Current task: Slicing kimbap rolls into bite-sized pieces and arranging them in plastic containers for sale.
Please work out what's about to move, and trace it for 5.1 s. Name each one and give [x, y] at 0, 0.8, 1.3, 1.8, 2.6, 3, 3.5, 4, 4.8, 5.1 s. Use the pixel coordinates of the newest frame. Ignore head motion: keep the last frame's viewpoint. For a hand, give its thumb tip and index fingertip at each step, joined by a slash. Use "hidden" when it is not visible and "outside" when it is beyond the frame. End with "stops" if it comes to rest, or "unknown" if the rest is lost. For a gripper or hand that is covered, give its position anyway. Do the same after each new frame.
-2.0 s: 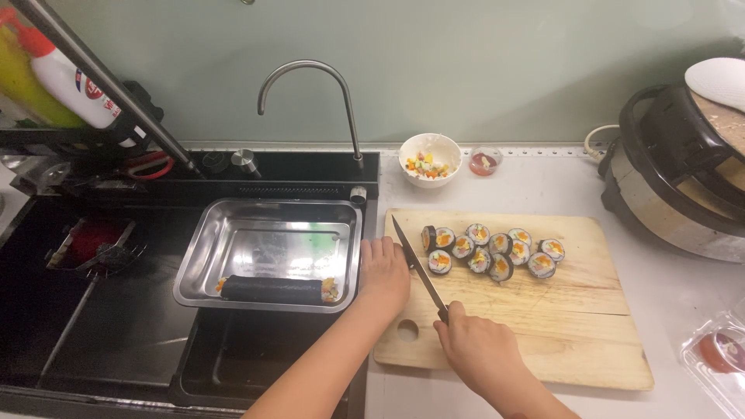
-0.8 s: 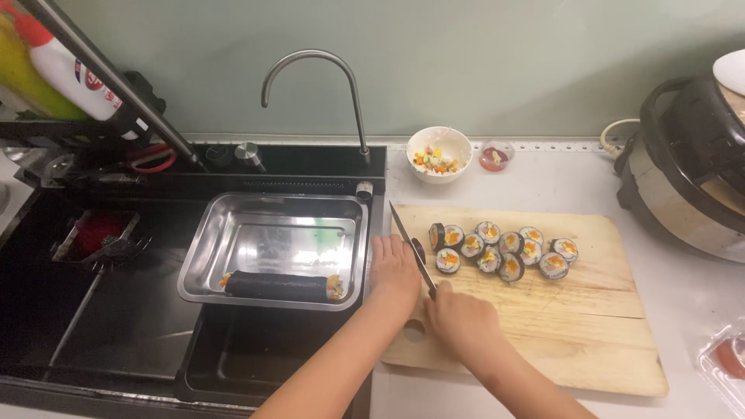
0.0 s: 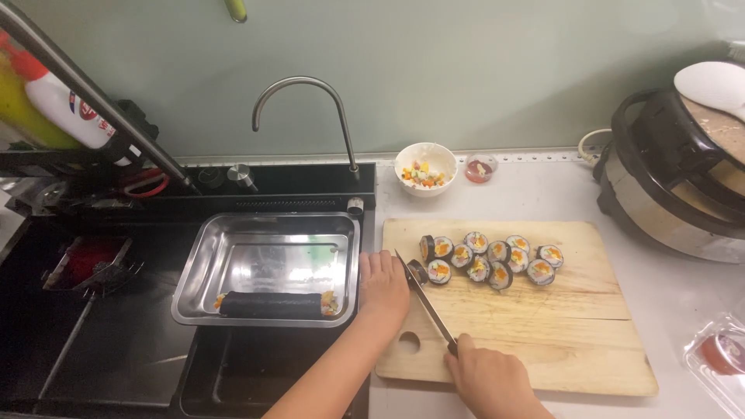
wooden-handled knife: [435, 319] [606, 274] [582, 254] [591, 266] stops
kimbap slice: [427, 248] [427, 248] [427, 248] [427, 248] hidden hidden hidden [477, 303] [489, 315] [491, 315]
kimbap slice: [442, 248] [442, 248] [442, 248] [449, 268] [460, 304] [469, 299] [478, 293] [500, 305] stops
left hand: [396, 282]/[388, 261] [411, 284]/[392, 253] [396, 279]/[380, 249] [395, 265]/[383, 238] [424, 289]/[434, 256] [447, 291]/[470, 256] [459, 294]/[473, 266] [478, 316]/[476, 291] stops
right hand: [450, 359]/[470, 355] [605, 299]/[623, 298] [579, 278]/[594, 256] [440, 255]/[406, 226] [458, 319]/[460, 270] [465, 313]/[483, 259] [476, 308]/[507, 239] [518, 312]/[494, 262] [529, 301]/[489, 269] [532, 301]/[488, 269]

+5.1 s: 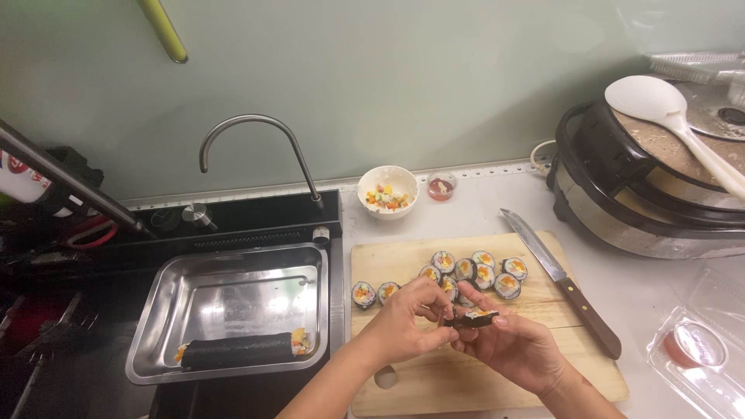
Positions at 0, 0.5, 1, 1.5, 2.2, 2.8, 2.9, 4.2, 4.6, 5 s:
kimbap slice: [464, 333] [444, 321] [438, 318] [434, 335] hidden hidden hidden hidden [423, 338] [423, 338]
kimbap slice: [476, 318] [477, 314] [478, 312] [469, 333] [474, 345] stops
kimbap slice: [514, 269] [514, 269] [514, 269] [514, 269] [514, 269] [514, 269] [514, 269] [533, 258] [529, 257] [524, 256]
left hand: [453, 334]/[446, 317] [454, 332]/[444, 314] [449, 323]/[441, 310] [434, 347]/[436, 324] [460, 373]/[452, 338] [478, 376]/[470, 327] [478, 378]/[470, 318] [505, 262]/[508, 259] [477, 236]/[476, 234] [396, 200]/[380, 195]
right hand: [500, 317]/[457, 287] [499, 311]/[461, 285] [496, 312]/[467, 284] [469, 350]/[476, 286] [481, 365]/[466, 299] [486, 362]/[483, 303] [489, 362]/[483, 300] [544, 274]/[517, 232] [527, 272]/[516, 230] [516, 257]/[514, 228]

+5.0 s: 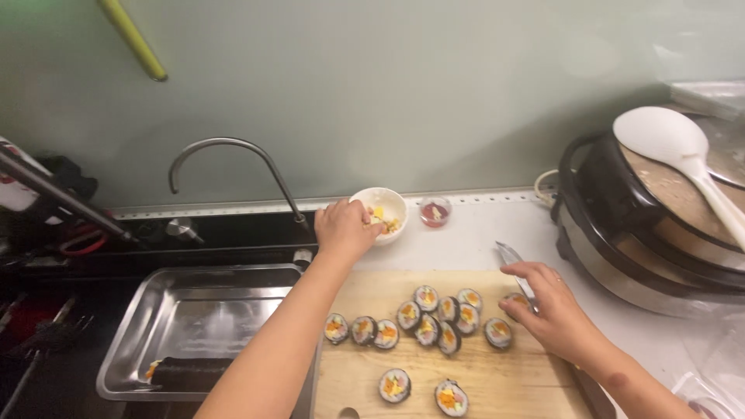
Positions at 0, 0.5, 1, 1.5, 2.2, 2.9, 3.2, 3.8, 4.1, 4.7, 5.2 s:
kimbap slice: [409, 314] [409, 314] [409, 314] [420, 301] outside outside outside outside stops
kimbap slice: [448, 310] [448, 310] [448, 310] [448, 310] [448, 310] [448, 310] [448, 310] [448, 310] [447, 311] outside outside
left hand: [382, 229]/[366, 222] [353, 232]/[355, 236] [365, 257]/[344, 239] [385, 275]/[367, 251] outside outside outside [431, 300]/[423, 285] [416, 297]/[410, 282] outside/[718, 404] outside
right hand: [504, 304]/[504, 271] [470, 298]/[469, 264] [415, 339]/[396, 290] [418, 315]/[419, 266] outside outside outside [496, 331]/[470, 288] [458, 328]/[432, 284] outside outside

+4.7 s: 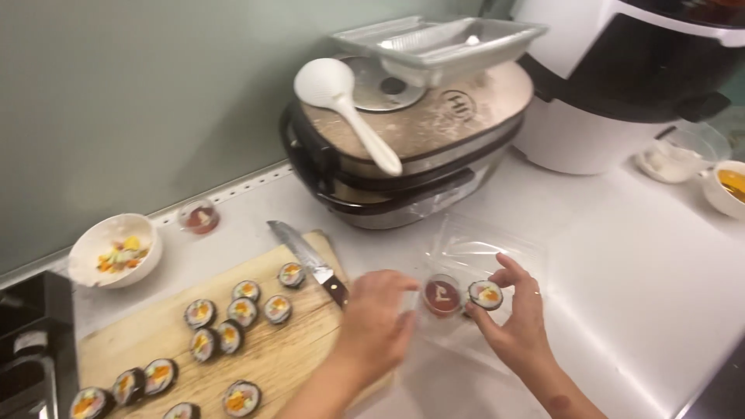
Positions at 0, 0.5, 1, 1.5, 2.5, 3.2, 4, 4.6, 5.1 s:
kimbap slice: [485, 296] [491, 311] stops
kimbap slice: [242, 312] [242, 312] [242, 312] [325, 308] [499, 300] [509, 313] stops
kimbap slice: [291, 275] [291, 275] [291, 275] [291, 275] [291, 275] [291, 275] [293, 280] [483, 284] [525, 315]
left hand: [412, 316]/[414, 286] [471, 306]/[482, 279] [471, 312]/[483, 277] [232, 275]/[233, 245] [429, 298]/[434, 274] [470, 326]/[482, 299] [220, 305]/[223, 283] [414, 302]/[421, 284] [505, 324]/[520, 293]
right hand: [468, 307]/[498, 256] [493, 330]/[505, 277] [494, 334]/[501, 291] [314, 318]/[294, 278] [493, 314]/[510, 268] [506, 329]/[514, 307] [310, 290]/[271, 274] [478, 303]/[480, 269] [527, 337]/[532, 309]

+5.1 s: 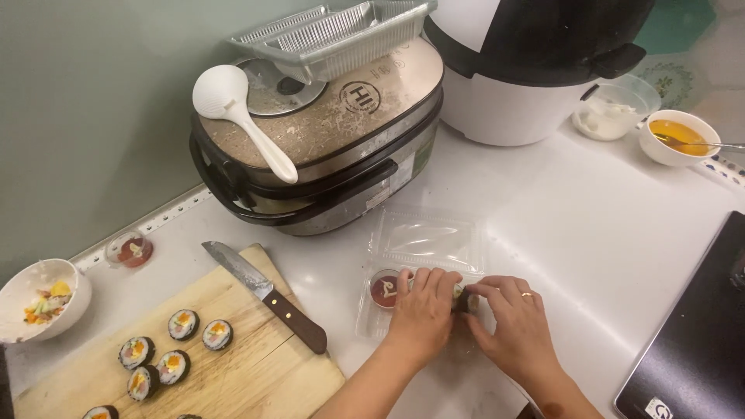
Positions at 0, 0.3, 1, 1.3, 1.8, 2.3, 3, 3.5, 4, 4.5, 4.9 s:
kimbap slice: [183, 325] [183, 325] [183, 325] [179, 327] [205, 340] [312, 339] [457, 336] [459, 340] [473, 339] stops
left hand: [448, 310]/[457, 278] [450, 310]/[459, 278] [142, 339]/[147, 316] [106, 379]/[102, 358] [169, 335]/[166, 305] [153, 334]/[139, 310] [437, 340]/[430, 313] [452, 342]/[441, 318] [420, 355]/[412, 325] [102, 367]/[97, 349] [113, 367]/[108, 349]
right hand: [470, 319]/[470, 291] [470, 316]/[473, 288] [260, 343]/[248, 314] [194, 325]/[150, 313] [199, 330]/[164, 299] [184, 335]/[169, 317] [445, 345]/[456, 304] [451, 348]/[464, 311] [481, 316]/[493, 284] [173, 392]/[133, 351] [169, 395]/[128, 341]

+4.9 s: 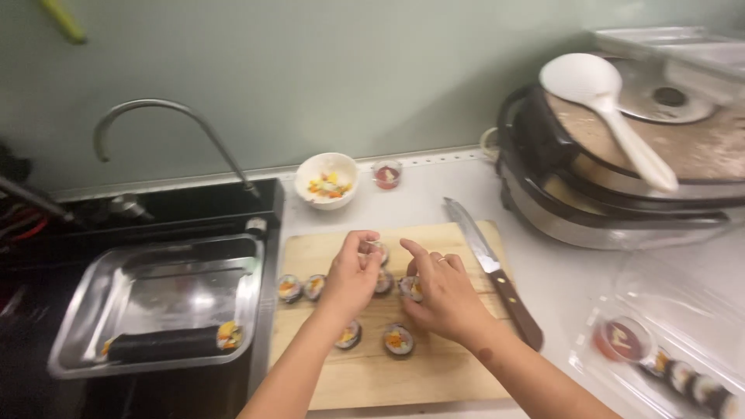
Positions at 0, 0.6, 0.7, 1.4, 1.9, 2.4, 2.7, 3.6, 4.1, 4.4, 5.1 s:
kimbap slice: [398, 340] [398, 340] [398, 340] [398, 340] [398, 340] [425, 339] [580, 358] [680, 418] [668, 410] stops
kimbap slice: [412, 287] [687, 418] outside outside outside outside outside outside outside hidden hidden
kimbap slice: [382, 283] [382, 283] [382, 283] [382, 283] [382, 283] [382, 283] [382, 283] [382, 283] [381, 283] [381, 283] [610, 361]
left hand: [380, 255]/[377, 240] [662, 402]/[661, 378] [669, 408]/[665, 383] outside/[670, 389] [429, 274]/[438, 254] [424, 299]/[428, 278] [551, 339]/[553, 313] outside/[661, 392] [399, 274]/[404, 259] [362, 280]/[366, 261] [593, 370]/[584, 334]
right hand: [408, 300]/[404, 243] outside/[724, 369] outside/[723, 379] outside/[727, 392] [460, 371]/[441, 318] [430, 357]/[434, 305] [583, 384]/[616, 333] outside/[709, 376] [456, 307]/[450, 268] [384, 303]/[393, 253] [621, 388]/[668, 341]

